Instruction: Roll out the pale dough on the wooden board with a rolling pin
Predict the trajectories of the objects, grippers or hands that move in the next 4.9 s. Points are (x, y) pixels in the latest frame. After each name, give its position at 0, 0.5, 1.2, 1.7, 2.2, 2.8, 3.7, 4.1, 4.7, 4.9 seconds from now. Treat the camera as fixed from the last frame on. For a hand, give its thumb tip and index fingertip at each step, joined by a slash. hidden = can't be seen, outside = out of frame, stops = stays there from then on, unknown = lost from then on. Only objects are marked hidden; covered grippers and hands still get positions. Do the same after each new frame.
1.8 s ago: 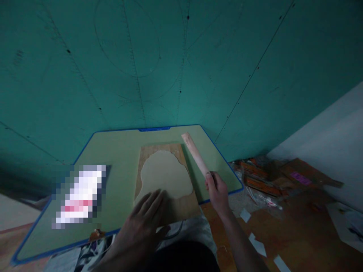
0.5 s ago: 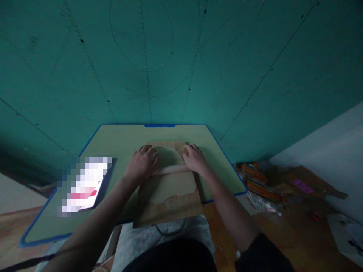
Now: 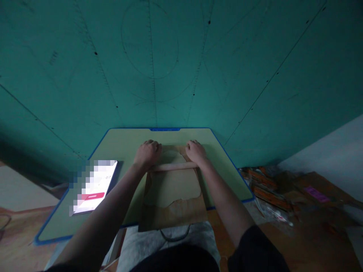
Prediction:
wooden rolling pin: (171, 166) (172, 173) (174, 191) (174, 196) (173, 173) (192, 158) (195, 155) (196, 145) (186, 140) (188, 140)
left hand: (159, 144)/(158, 150) (161, 157)/(160, 159) (165, 191)/(161, 180) (161, 206)/(163, 188) (134, 186)/(135, 187) (148, 196)/(140, 209) (143, 197)/(138, 209) (142, 198)/(139, 209) (143, 197)/(144, 192) (142, 197)/(144, 192)
right hand: (188, 146)/(186, 147) (190, 158)/(186, 154) (191, 183)/(188, 176) (189, 200)/(189, 184) (189, 180)/(189, 177) (200, 174)/(198, 177) (203, 172)/(200, 178) (193, 165)/(197, 165) (181, 158)/(188, 156) (180, 157)/(186, 154)

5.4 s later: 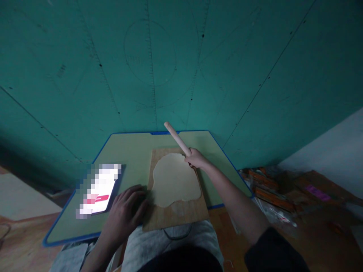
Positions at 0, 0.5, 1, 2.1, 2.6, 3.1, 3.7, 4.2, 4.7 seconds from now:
wooden rolling pin: (180, 143) (178, 144) (176, 141) (196, 155) (173, 197) (173, 195) (174, 176) (173, 175) (173, 169)
left hand: (146, 201)/(146, 196) (144, 203)/(149, 194) (144, 203)/(149, 199) (140, 202)/(147, 198) (150, 205)/(154, 189) (165, 196)/(162, 180) (162, 159)/(160, 160) (161, 154)/(160, 156) (167, 166)/(163, 168)
right hand: (183, 162)/(184, 156) (183, 161)/(184, 156) (183, 158)/(181, 154) (197, 175)/(202, 175) (185, 206)/(191, 196) (183, 184)/(186, 175) (185, 150)/(185, 153) (185, 159)/(184, 160) (184, 151)/(185, 149)

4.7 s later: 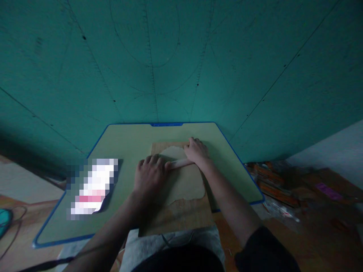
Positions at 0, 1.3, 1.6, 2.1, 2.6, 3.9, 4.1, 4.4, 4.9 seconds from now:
wooden rolling pin: (175, 165) (172, 182) (172, 172) (172, 157) (172, 167) (171, 157) (171, 157) (171, 158) (173, 161)
left hand: (168, 163)/(164, 164) (157, 202)/(158, 181) (157, 182)/(159, 162) (162, 148)/(159, 141) (157, 169)/(159, 153) (174, 162)/(160, 142) (175, 162)/(159, 142) (176, 162)/(162, 141) (176, 166)/(165, 145)
right hand: (187, 145)/(188, 143) (185, 188)/(186, 170) (182, 168)/(184, 156) (180, 142)/(181, 140) (182, 159)/(181, 156) (176, 147)/(174, 145) (175, 149)/(173, 144) (172, 154)/(172, 144) (172, 164)/(174, 148)

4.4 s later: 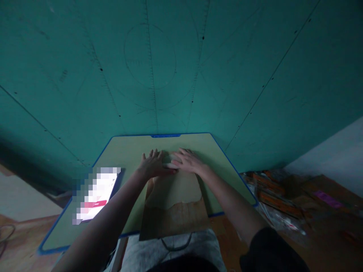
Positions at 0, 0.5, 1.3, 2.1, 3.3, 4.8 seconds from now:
wooden rolling pin: (171, 166) (172, 169) (171, 182) (171, 171) (172, 171) (171, 176)
left hand: (175, 170)/(162, 151) (175, 173)/(165, 154) (168, 192)/(162, 173) (172, 176)/(160, 155) (171, 181)/(166, 157) (171, 171)/(164, 166)
right hand: (171, 162)/(171, 154) (171, 172)/(173, 157) (181, 191)/(175, 177) (172, 177)/(174, 157) (170, 183)/(172, 160) (177, 172)/(178, 161)

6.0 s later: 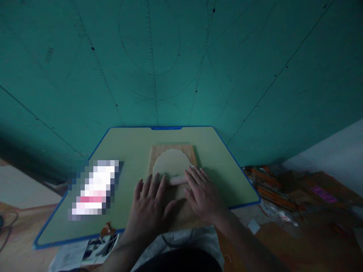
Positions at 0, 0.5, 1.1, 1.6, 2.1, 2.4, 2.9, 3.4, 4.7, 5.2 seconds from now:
wooden rolling pin: (172, 181) (170, 180) (171, 184) (175, 170) (173, 158) (173, 161) (174, 176) (180, 173) (141, 157) (137, 156)
left hand: (173, 197)/(167, 177) (175, 199)/(168, 179) (172, 200)/(168, 180) (170, 170)/(165, 158) (166, 149)/(163, 145) (168, 153)/(163, 147) (171, 188)/(168, 172) (166, 178)/(166, 170) (140, 172)/(140, 177) (138, 172)/(138, 177)
right hand: (184, 187)/(182, 171) (164, 183)/(161, 170) (173, 183)/(172, 173) (183, 152)/(180, 146) (181, 137)/(180, 139) (180, 151)/(179, 148) (186, 181)/(183, 170) (205, 192)/(203, 176) (165, 215)/(162, 195) (139, 216)/(143, 209)

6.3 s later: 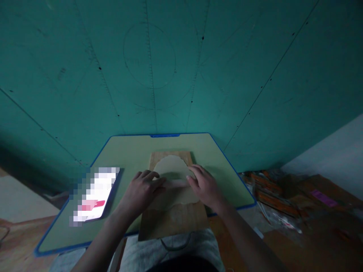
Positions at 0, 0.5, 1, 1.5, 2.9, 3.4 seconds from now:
wooden rolling pin: (171, 184) (172, 171) stops
left hand: (160, 186)/(163, 181) (172, 176)/(160, 156) (172, 174)/(164, 153) (173, 177)/(159, 154) (171, 168)/(159, 150) (156, 159)/(157, 150)
right hand: (189, 176)/(185, 168) (182, 156)/(181, 158) (182, 153)/(180, 153) (181, 160)/(179, 156) (176, 157)/(180, 152) (178, 155)/(179, 154)

